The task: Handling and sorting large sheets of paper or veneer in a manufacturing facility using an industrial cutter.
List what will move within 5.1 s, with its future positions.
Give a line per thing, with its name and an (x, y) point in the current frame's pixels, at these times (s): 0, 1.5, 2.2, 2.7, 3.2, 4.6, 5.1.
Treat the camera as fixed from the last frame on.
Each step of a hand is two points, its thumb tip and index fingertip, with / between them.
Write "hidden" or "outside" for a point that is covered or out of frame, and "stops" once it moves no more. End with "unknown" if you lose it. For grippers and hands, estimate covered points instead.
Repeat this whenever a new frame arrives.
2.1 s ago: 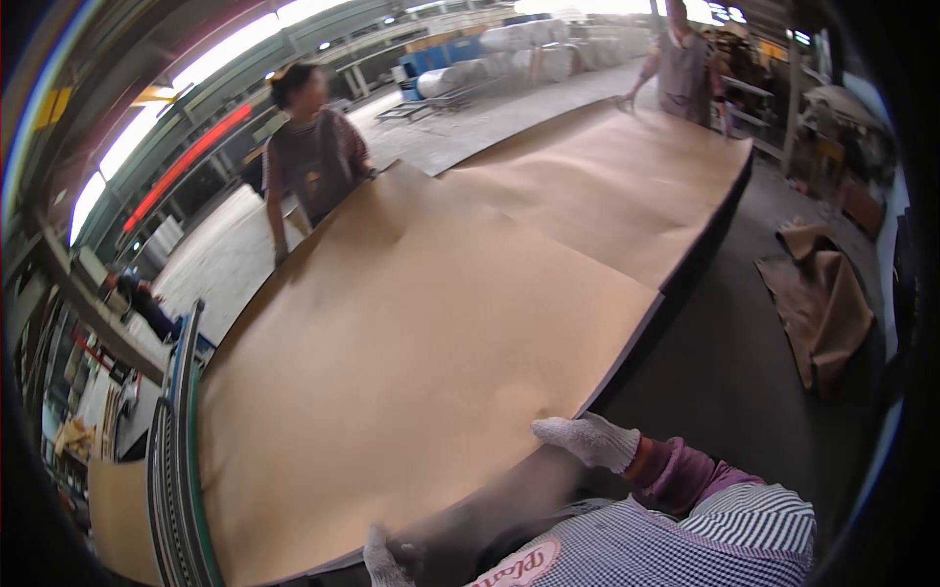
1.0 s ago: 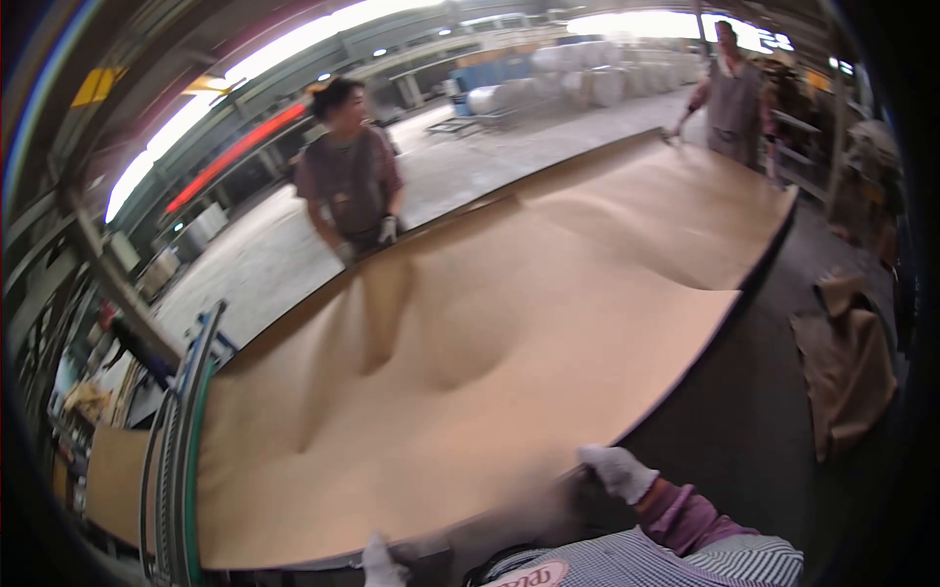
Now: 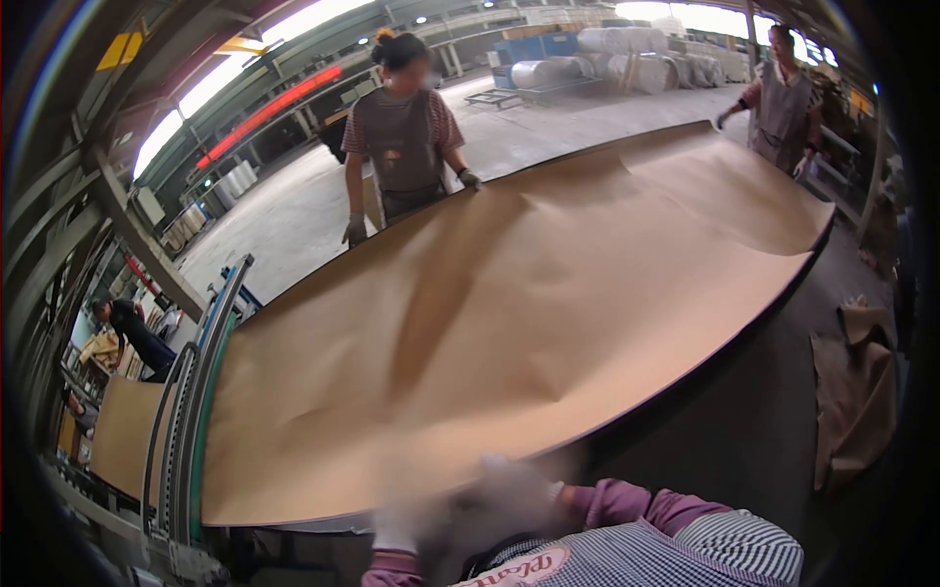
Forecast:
large tan sheet: (514, 316) (589, 288) (570, 270) stops
large tan sheet: hidden (238, 431) (254, 458) (260, 456) (231, 431) (410, 370) (443, 358)
left hand: (389, 489)/(393, 482) (460, 474)/(467, 480) (280, 536)/(273, 546) (290, 525)/(295, 524) (296, 535)/(312, 532) (438, 493)/(447, 492) (377, 503)/(399, 492)
right hand: (481, 467)/(479, 486) (669, 366)/(665, 374) (454, 553)/(457, 560) (380, 501)/(402, 488) (345, 511)/(358, 495) (511, 504)/(506, 475) (593, 451)/(580, 444)

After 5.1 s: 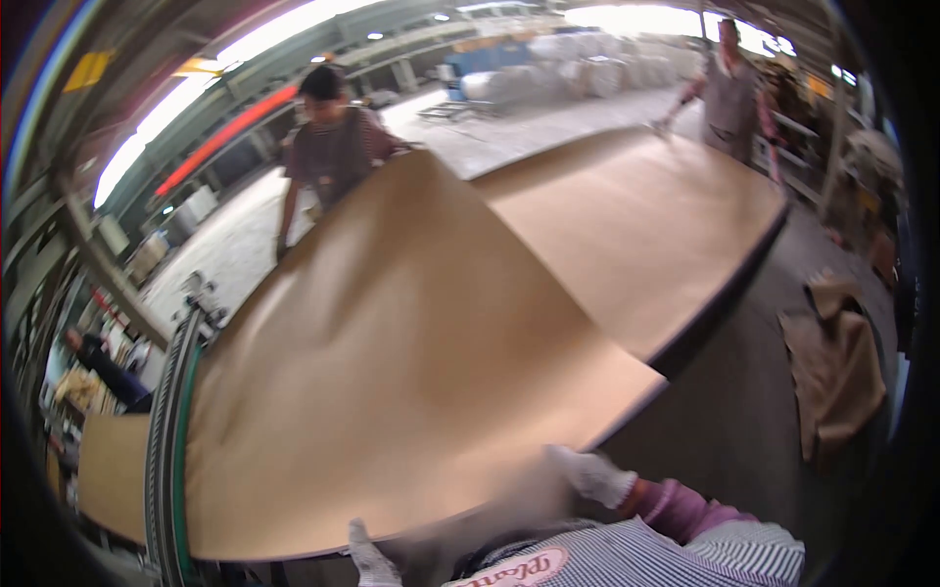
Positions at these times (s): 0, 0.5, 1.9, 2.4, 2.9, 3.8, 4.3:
large tan sheet: (397, 374) (407, 350) (398, 369) (399, 411) (539, 319) (519, 272) (519, 272)
large tan sheet: hidden hidden hidden hidden (209, 440) (227, 491) (237, 491)
left hand: (349, 520)/(369, 508) (412, 516)/(416, 509) (329, 521)/(333, 521) (321, 530)/(330, 525) (434, 498)/(447, 498) (295, 564)/(294, 583) (270, 561)/(275, 558)
right hand: (552, 454)/(540, 449) (469, 515)/(468, 517) (533, 423)/(532, 435) (637, 343)/(632, 350) (587, 419)/(585, 417) (493, 524)/(498, 529) (357, 528)/(358, 538)

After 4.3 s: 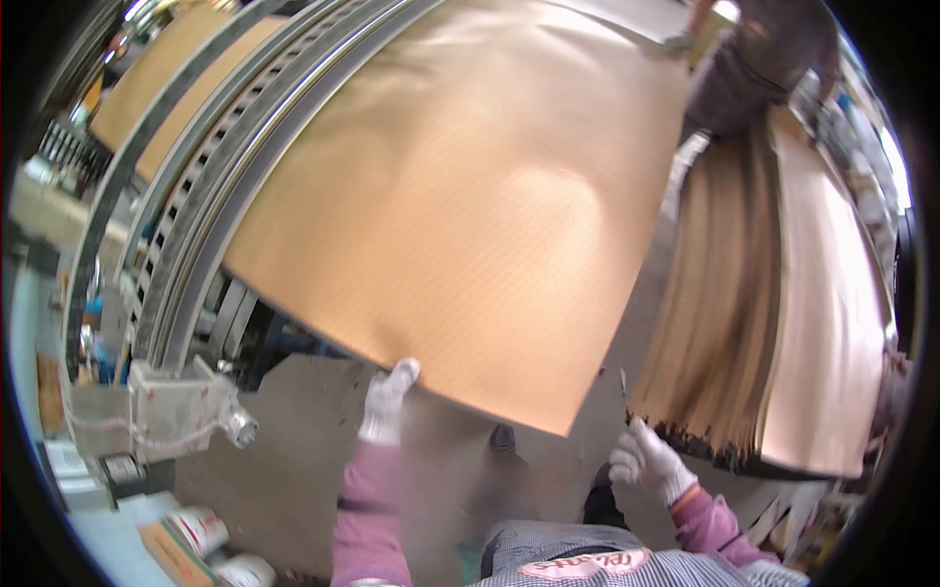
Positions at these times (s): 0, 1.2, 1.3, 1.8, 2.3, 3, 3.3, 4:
large tan sheet: (470, 213) (824, 259) (817, 275) (851, 348) (820, 346) (786, 296) (778, 298) (815, 308)
left hand: (412, 364)/(414, 352) (757, 496)/(768, 467) (768, 494)/(779, 474) (730, 524)/(719, 525) (729, 482)/(731, 474) (749, 448)/(747, 441) (761, 445)/(759, 446) (704, 439)/(686, 425)
right hand: (645, 424)/(636, 439) (828, 484)/(820, 476) (785, 511)/(783, 477) (804, 501)/(789, 511) (826, 503)/(822, 497) (820, 473)/(808, 466) (827, 487)/(814, 479) (832, 476)/(829, 481)

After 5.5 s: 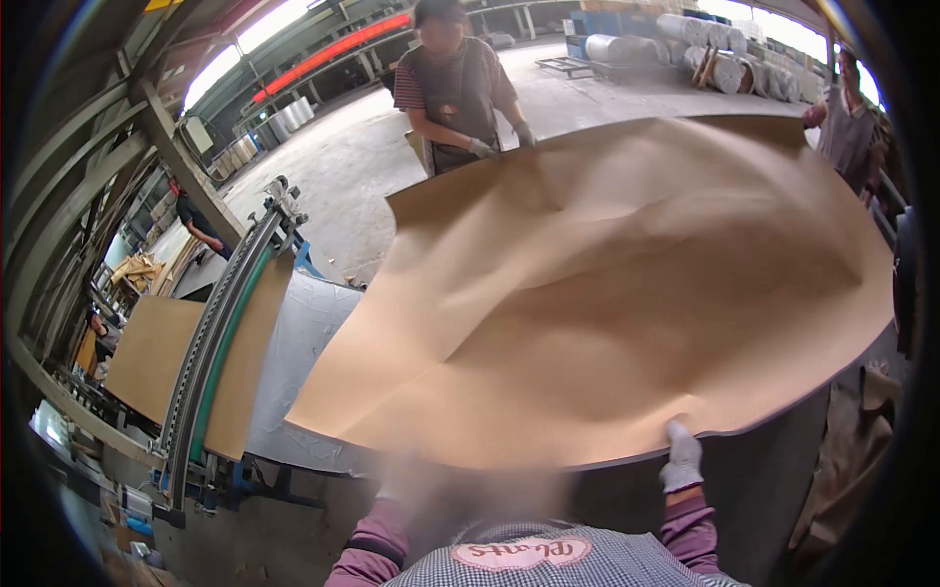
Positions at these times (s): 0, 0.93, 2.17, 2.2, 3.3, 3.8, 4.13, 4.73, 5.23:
large tan sheet: (602, 293) (577, 261) stops
large tan sheet: (247, 360) (247, 360) (300, 357) (302, 356) (334, 341) (328, 352) (390, 320) (445, 307) (458, 317)
left hand: (411, 446)/(412, 441) (342, 480)/(340, 490) (280, 449)/(288, 451) (285, 448)/(294, 450) (332, 442)/(355, 448) (333, 438)/(346, 447) (326, 445)/(333, 441) (384, 453)/(393, 449) (489, 446)/(501, 445)
right hand: (678, 420)/(675, 417) (577, 513)/(583, 519) (387, 399)/(383, 390) (392, 393)/(386, 380) (412, 434)/(414, 448) (490, 388)/(496, 416) (599, 381)/(599, 388) (719, 369)/(713, 383) (552, 448)/(543, 448)

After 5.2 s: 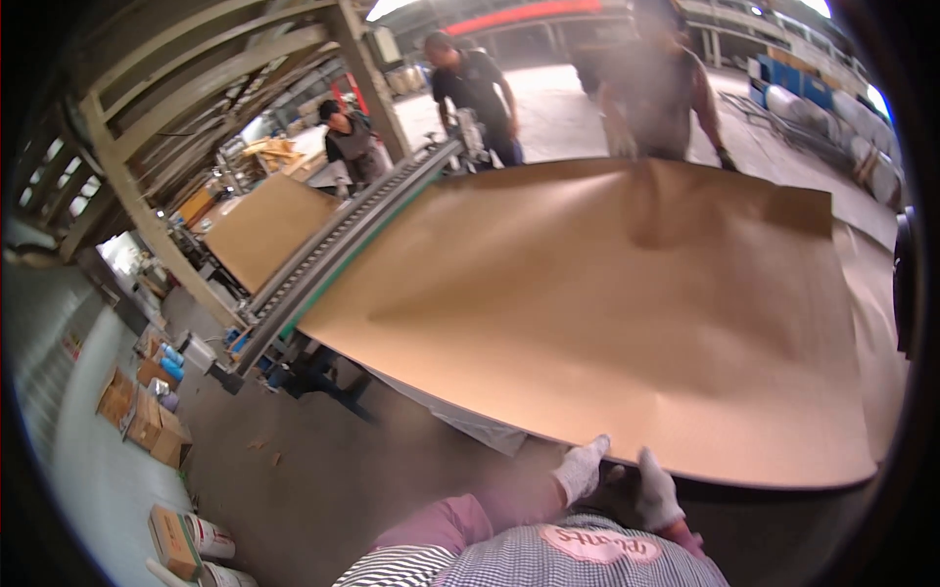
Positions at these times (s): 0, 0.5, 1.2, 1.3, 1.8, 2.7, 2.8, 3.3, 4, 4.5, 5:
large tan sheet: (609, 308) (613, 303) (657, 305) (698, 322) (722, 330) (746, 281) stops
large tan sheet: hidden hidden (415, 257) (415, 257) (415, 257) (347, 295) (331, 280) (263, 253) (282, 252) (283, 252) (507, 271)
left hand: (603, 436)/(610, 440) (519, 410)/(522, 412) (477, 392)/(479, 392) (508, 407)/(509, 406) (562, 424)/(569, 427) (355, 370)/(356, 374) (380, 372)/(383, 376) (372, 356)/(379, 359) (396, 384)/(395, 368) (504, 406)/(514, 379) (429, 387)/(447, 403)
right hand: (654, 458)/(644, 456) (674, 441)/(652, 450) (804, 413)/(797, 418) (855, 431)/(847, 430) (757, 455)/(753, 454) (494, 457)/(501, 455) (475, 425)/(491, 424) (464, 342)/(465, 349) (527, 328)/(529, 309) (556, 396)/(554, 381) (601, 412)/(595, 429)

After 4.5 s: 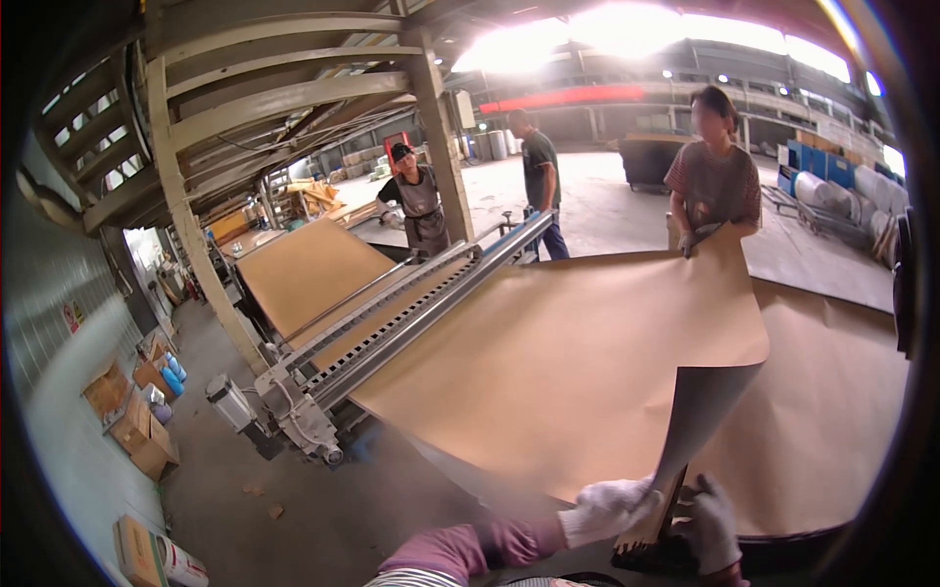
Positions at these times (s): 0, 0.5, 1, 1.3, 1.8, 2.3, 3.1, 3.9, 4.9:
large tan sheet: (573, 360) (707, 383) (766, 403) (731, 383) (673, 383) (694, 375) (761, 403) (806, 430) (777, 400)
left hand: (651, 503)/(659, 476) (556, 489)/(569, 503) (594, 493)/(601, 497) (658, 513)/(661, 513) (590, 491)/(597, 494) (529, 477)/(529, 474) (545, 480)/(534, 481) (653, 536)/(653, 537) (483, 545)/(476, 547)
right hand: (700, 487)/(693, 474) (734, 493)/(726, 510) (788, 514)/(782, 514) (710, 528)/(697, 530) (753, 510)/(734, 518) (706, 497)/(699, 504) (784, 492)/(769, 513) (793, 539)/(786, 544) (697, 565)/(690, 571)

